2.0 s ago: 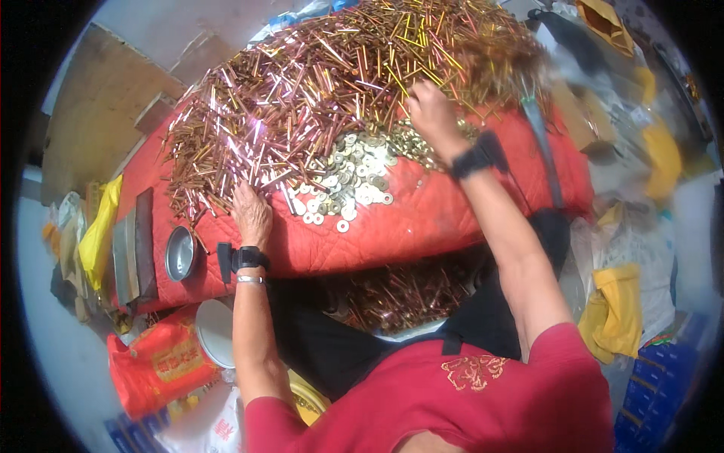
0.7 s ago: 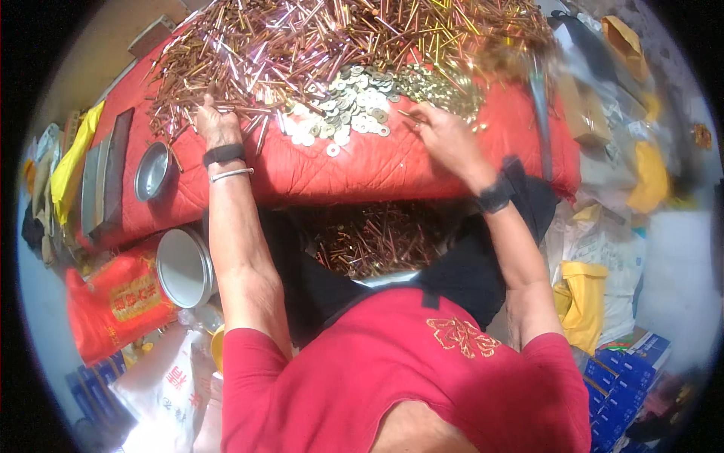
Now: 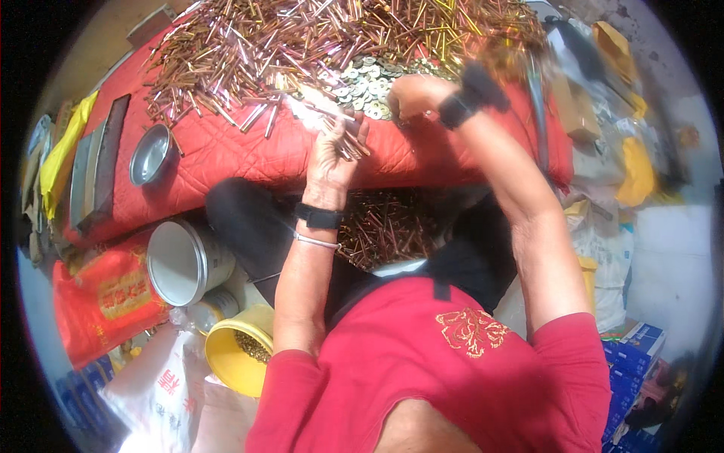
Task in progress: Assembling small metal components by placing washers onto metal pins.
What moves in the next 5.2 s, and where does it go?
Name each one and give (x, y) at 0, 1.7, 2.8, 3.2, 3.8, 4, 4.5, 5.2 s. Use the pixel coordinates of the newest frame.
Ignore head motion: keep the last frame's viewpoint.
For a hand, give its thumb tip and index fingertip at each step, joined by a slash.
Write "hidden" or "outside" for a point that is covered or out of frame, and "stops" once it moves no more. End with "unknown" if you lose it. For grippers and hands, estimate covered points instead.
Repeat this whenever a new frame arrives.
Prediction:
bunch of copper-colored metal sleeves: (348, 138) (353, 168) (370, 188) (368, 148) (358, 143) (361, 143) (366, 147) (364, 150)
brass pin with washer: (398, 111) (360, 130) (384, 155) (405, 154) (395, 147) (397, 149) (398, 157) (395, 159)
left hand: (338, 116)/(340, 109) (350, 135)/(364, 124) (381, 147)/(381, 162) (397, 156)/(393, 167) (387, 149)/(388, 162) stops
right hand: (404, 114)/(400, 113) (441, 107)/(437, 100) (415, 128)/(414, 132) (423, 131)/(428, 148) (416, 121)/(409, 102) (414, 123)/(406, 101) (411, 124)/(406, 104) (407, 132)/(396, 119)

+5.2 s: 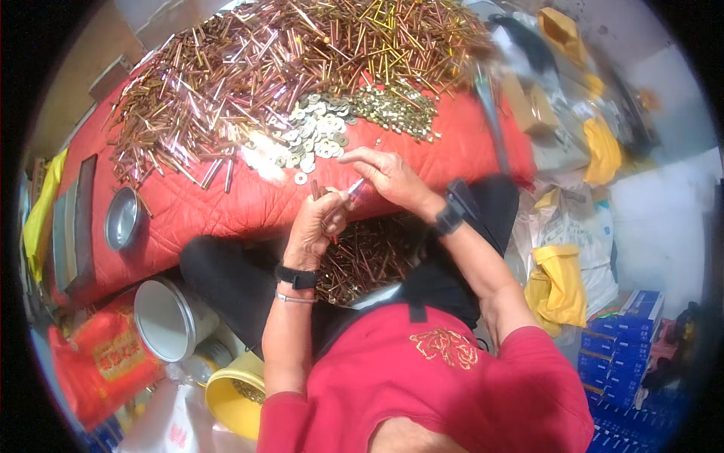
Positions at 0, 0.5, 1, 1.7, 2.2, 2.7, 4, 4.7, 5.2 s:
bunch of copper-colored metal sleeves: (317, 191) (333, 198) (306, 189) (288, 184) (298, 180) (283, 181) (297, 190) (309, 188) (315, 188)
brass pin with washer: (348, 195) (365, 214) hidden hidden hidden hidden hidden hidden hidden
brass pin with washer: hidden hidden hidden (358, 146) (345, 163) (344, 168) (324, 172) (336, 195) (348, 185)
left hand: (340, 191)/(342, 203) (350, 193)/(353, 203) (307, 176)/(314, 161) (304, 173)/(309, 166) (284, 166)/(312, 164) (289, 170)/(299, 164) (317, 179)/(327, 176) (333, 187)/(341, 189) (343, 186)/(345, 189)
right hand: (356, 166)/(343, 155) (381, 118)/(379, 112) (398, 90)/(403, 88) (362, 151)/(357, 143) (348, 160)/(347, 159) (352, 166)/(344, 160) (361, 152)/(361, 148) (356, 171)/(330, 149) (360, 167)/(361, 169)

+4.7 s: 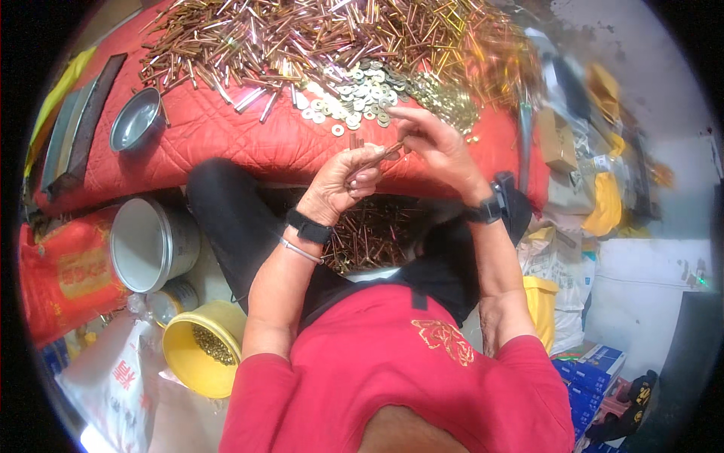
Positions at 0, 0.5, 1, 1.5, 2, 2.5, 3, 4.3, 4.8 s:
bunch of copper-colored metal sleeves: (355, 143) (360, 145) (362, 145) (367, 150) (365, 149) (367, 148) (369, 151) (357, 150) (350, 148)
brass pin with washer: (381, 157) (393, 153) (386, 162) (398, 156) (398, 161) (401, 157) (400, 163) (388, 163) hidden
left hand: (379, 150)/(387, 154) (389, 152)/(389, 156) (387, 155)/(392, 163) (394, 155)/(395, 160) (390, 159)/(393, 166) (396, 159)/(394, 165) (395, 161)/(395, 169) (378, 156)/(380, 165) (364, 137)/(367, 132)
right hand: (407, 142)/(394, 112) (410, 141)/(409, 143) (413, 149)/(412, 146) (413, 146)/(414, 149) (414, 156)/(413, 156) (420, 140)/(414, 129) (411, 144)/(411, 118) (400, 146)/(390, 129) (475, 83)/(469, 72)

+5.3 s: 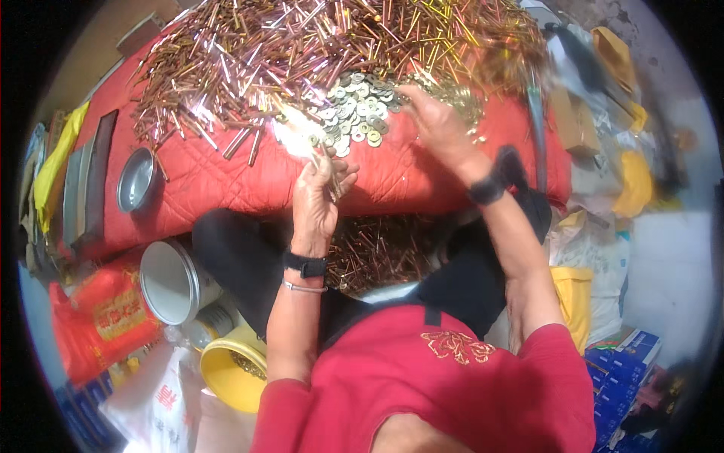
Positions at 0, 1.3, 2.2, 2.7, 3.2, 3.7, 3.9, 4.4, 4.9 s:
bunch of copper-colored metal sleeves: (327, 172) (341, 180) (326, 158) (336, 187) (337, 173) (337, 158) (352, 164) (363, 170) (364, 169)
brass pin with washer: hidden (392, 151) (365, 162) (351, 171) (356, 155) (363, 160) (378, 172) (376, 191) (389, 182)
left hand: (322, 158)/(332, 152) (339, 156)/(356, 158) (334, 152)/(354, 149) (335, 157)/(345, 154) (358, 153)/(360, 149) (357, 162)/(372, 172) (371, 173)/(384, 188) (370, 178)/(379, 196) (381, 180)/(387, 198)
right hand: (404, 112)/(403, 99) (402, 157)/(392, 143) (382, 167)/(379, 167) (432, 119)/(432, 114) (418, 136)/(416, 131) (401, 142)/(398, 134) (404, 151)/(400, 142) (414, 169)/(413, 166) (412, 153)/(407, 142)

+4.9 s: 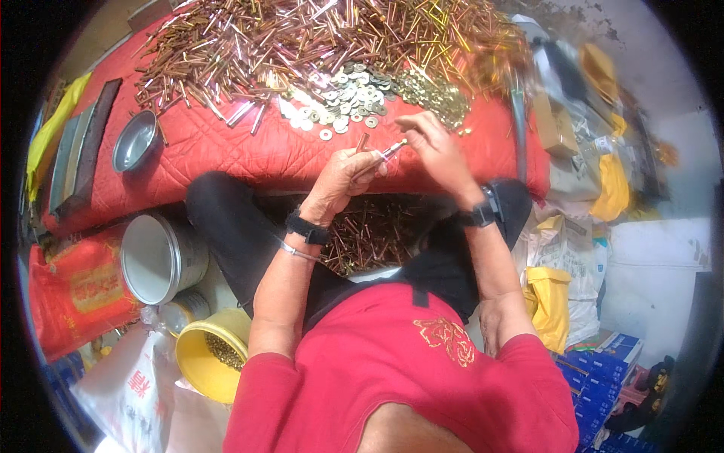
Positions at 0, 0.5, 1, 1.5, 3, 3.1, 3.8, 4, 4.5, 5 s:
brass pin: hidden hidden hidden hidden (408, 112) (414, 106) (402, 133) (406, 132) (406, 127) (400, 131)
copper-colored metal sleeve: hidden hidden hidden hidden (389, 147) (390, 149) (323, 125) (326, 131) (342, 141) (341, 138)
left hand: (377, 154)/(381, 171) (375, 153)/(379, 170) (374, 155)/(379, 173) (371, 159)/(376, 176) (389, 147)/(393, 126) (388, 148)/(393, 128) (323, 126)/(330, 129) (324, 128)/(335, 130) (339, 133)/(349, 135) (329, 131)/(333, 129)
right hand: (407, 131)/(402, 123) (404, 130)/(400, 107) (399, 134)/(398, 113) (393, 140)/(389, 118) (413, 113)/(413, 106) (414, 111)/(414, 102) (408, 132)/(410, 133) (411, 127)/(414, 130) (410, 128)/(400, 123) (408, 132)/(402, 126)

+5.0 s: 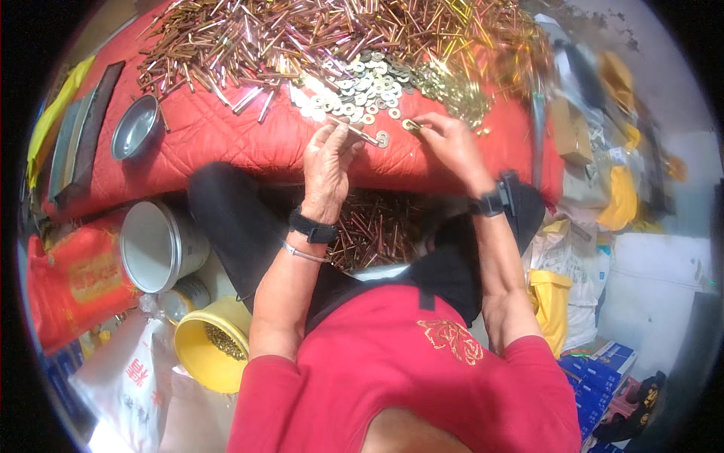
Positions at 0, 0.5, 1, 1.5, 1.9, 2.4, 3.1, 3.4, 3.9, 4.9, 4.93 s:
brass pin: (416, 126) (419, 125) (428, 127) (408, 139) (400, 151) (351, 143) (394, 144) (398, 144) (399, 148) (403, 157) (402, 157)
copper-colored metal sleeve: (354, 130) (356, 134) (362, 127) (382, 141) (389, 148) (351, 143) (391, 146) (395, 146) (395, 150) (401, 159) (400, 159)
left hand: (341, 123)/(345, 120) (343, 126)/(344, 122) (348, 124)/(351, 116) (382, 144)/(390, 144) (370, 142)/(374, 138) (339, 126)/(357, 130) (386, 145)/(390, 143) (391, 147)/(393, 145) (392, 149)/(394, 151) (398, 153)/(399, 156) (399, 154)/(400, 157)
right hand: (424, 128)/(418, 121) (431, 128)/(431, 127) (437, 125)/(431, 118) (420, 146)/(410, 134) (413, 161)/(403, 154) (441, 112)/(441, 105) (417, 125)/(414, 121) (416, 131)/(412, 126) (415, 141)/(413, 134) (416, 134)/(416, 110) (416, 135)/(416, 110)

